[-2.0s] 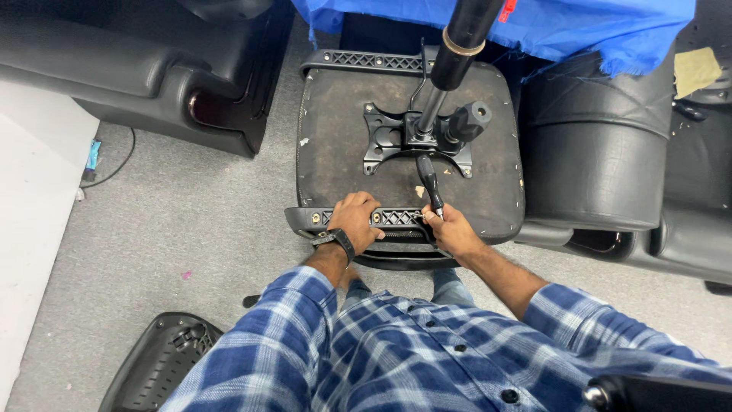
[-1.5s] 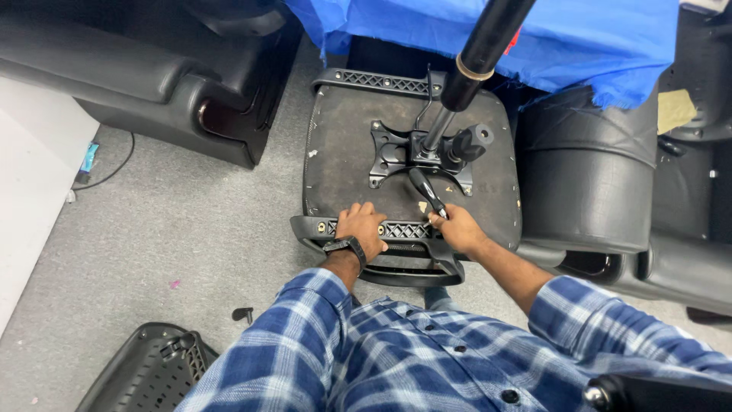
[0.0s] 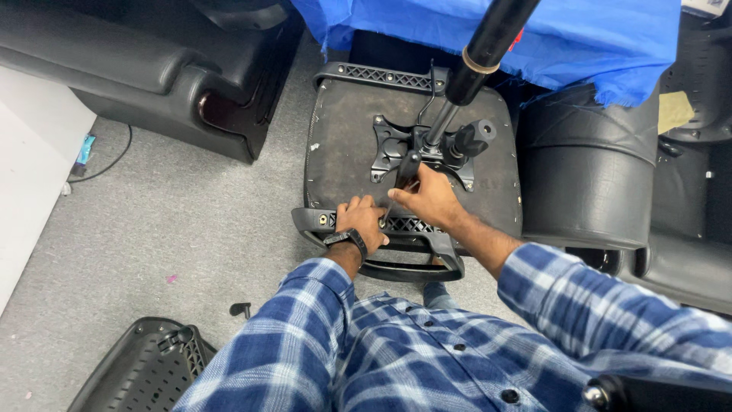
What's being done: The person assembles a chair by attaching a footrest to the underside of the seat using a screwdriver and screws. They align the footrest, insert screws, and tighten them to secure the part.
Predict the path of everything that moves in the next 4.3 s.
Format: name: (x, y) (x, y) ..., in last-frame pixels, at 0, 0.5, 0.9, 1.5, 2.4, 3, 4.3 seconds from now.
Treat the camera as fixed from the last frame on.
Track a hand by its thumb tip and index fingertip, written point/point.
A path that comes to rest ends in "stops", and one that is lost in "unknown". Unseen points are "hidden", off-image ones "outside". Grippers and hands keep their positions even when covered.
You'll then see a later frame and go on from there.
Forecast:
black-handled screwdriver: (404, 180) (401, 174) (398, 173) (393, 165) (392, 164) (392, 167) (398, 175)
right hand: (390, 197)/(402, 185) (391, 184)/(404, 176) (389, 186)/(400, 177) (385, 172)/(396, 170) (382, 172)/(395, 165) (382, 178)/(395, 166) (388, 186)/(399, 172)

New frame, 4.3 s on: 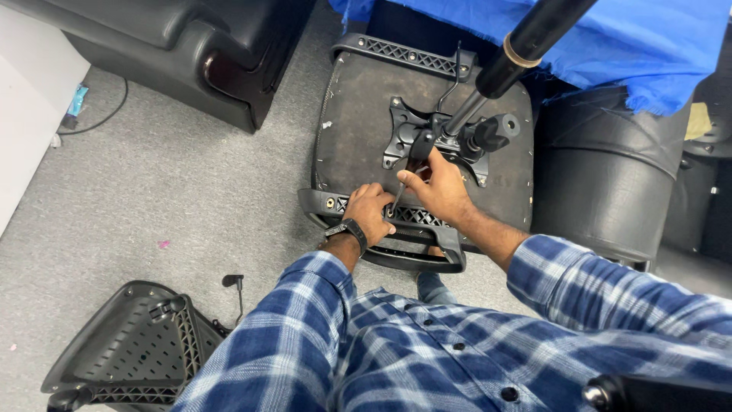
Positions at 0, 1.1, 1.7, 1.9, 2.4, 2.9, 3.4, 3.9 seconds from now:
black-handled screwdriver: (413, 164) (401, 149) (399, 157) (434, 154) (511, 185) (434, 186) (430, 171) (423, 177)
left hand: (393, 230)/(394, 201) (393, 230)/(392, 195) (393, 229)/(392, 183) (396, 226)/(395, 193) (391, 225)/(390, 195) (384, 232)/(387, 204) stops
right hand: (402, 175)/(414, 160) (391, 158)/(403, 150) (387, 157)/(394, 161) (425, 161)/(434, 159) (485, 176)/(491, 179) (422, 195)/(420, 164) (419, 177)/(428, 170) (415, 184)/(420, 170)

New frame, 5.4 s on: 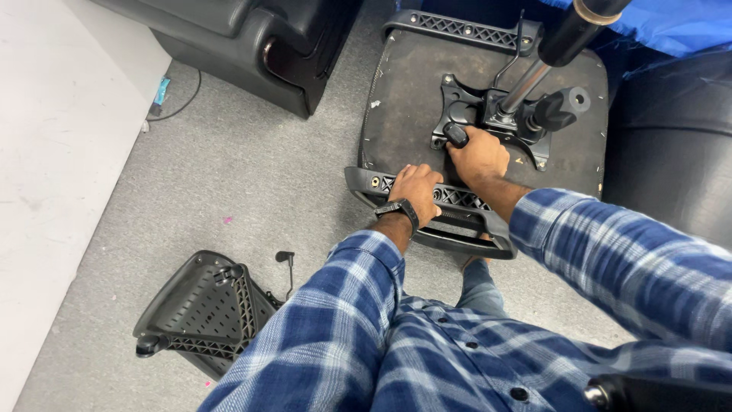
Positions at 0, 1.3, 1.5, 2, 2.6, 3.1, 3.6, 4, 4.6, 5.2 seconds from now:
black-handled screwdriver: (462, 143) (452, 173) (454, 172) (499, 141) (488, 152) (486, 157) (464, 158) (464, 161) (473, 164) (492, 163)
left hand: (438, 211)/(440, 179) (444, 210)/(440, 180) (444, 211)/(440, 179) (445, 205)/(443, 174) (442, 203)/(442, 172) (442, 204)/(443, 174) (442, 203)/(443, 171) (404, 199)/(388, 155) (380, 200)/(370, 166) (383, 192)/(374, 156)
right hand: (448, 145)/(459, 138) (447, 190)/(451, 186) (448, 191)/(452, 183) (502, 147)/(517, 117) (490, 159)/(498, 125) (488, 162)/(496, 129) (460, 169)/(454, 142) (465, 169)/(463, 149) (476, 169)/(473, 146) (492, 170)/(489, 150)

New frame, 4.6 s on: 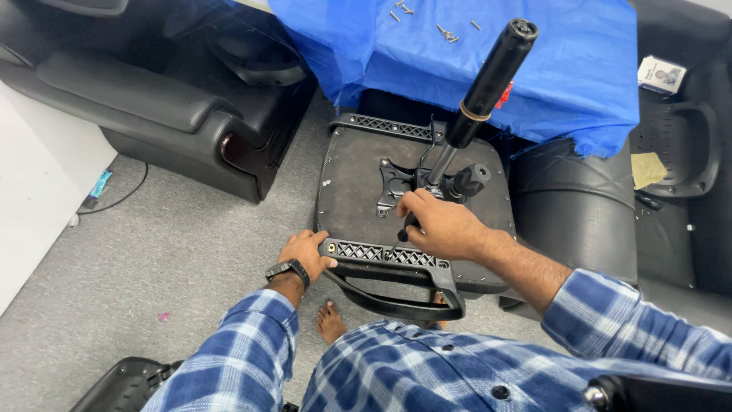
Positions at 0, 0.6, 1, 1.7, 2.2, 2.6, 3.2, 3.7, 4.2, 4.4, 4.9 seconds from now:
right hand: (410, 228)/(406, 211) (423, 230)/(419, 214) (433, 241)/(418, 223) (391, 227)/(400, 214) (394, 220)/(402, 208) (405, 222)/(407, 207) (408, 225)/(412, 207) (408, 221)/(415, 209) (397, 216)/(406, 213) (407, 231)/(406, 218) (410, 231)/(409, 209)

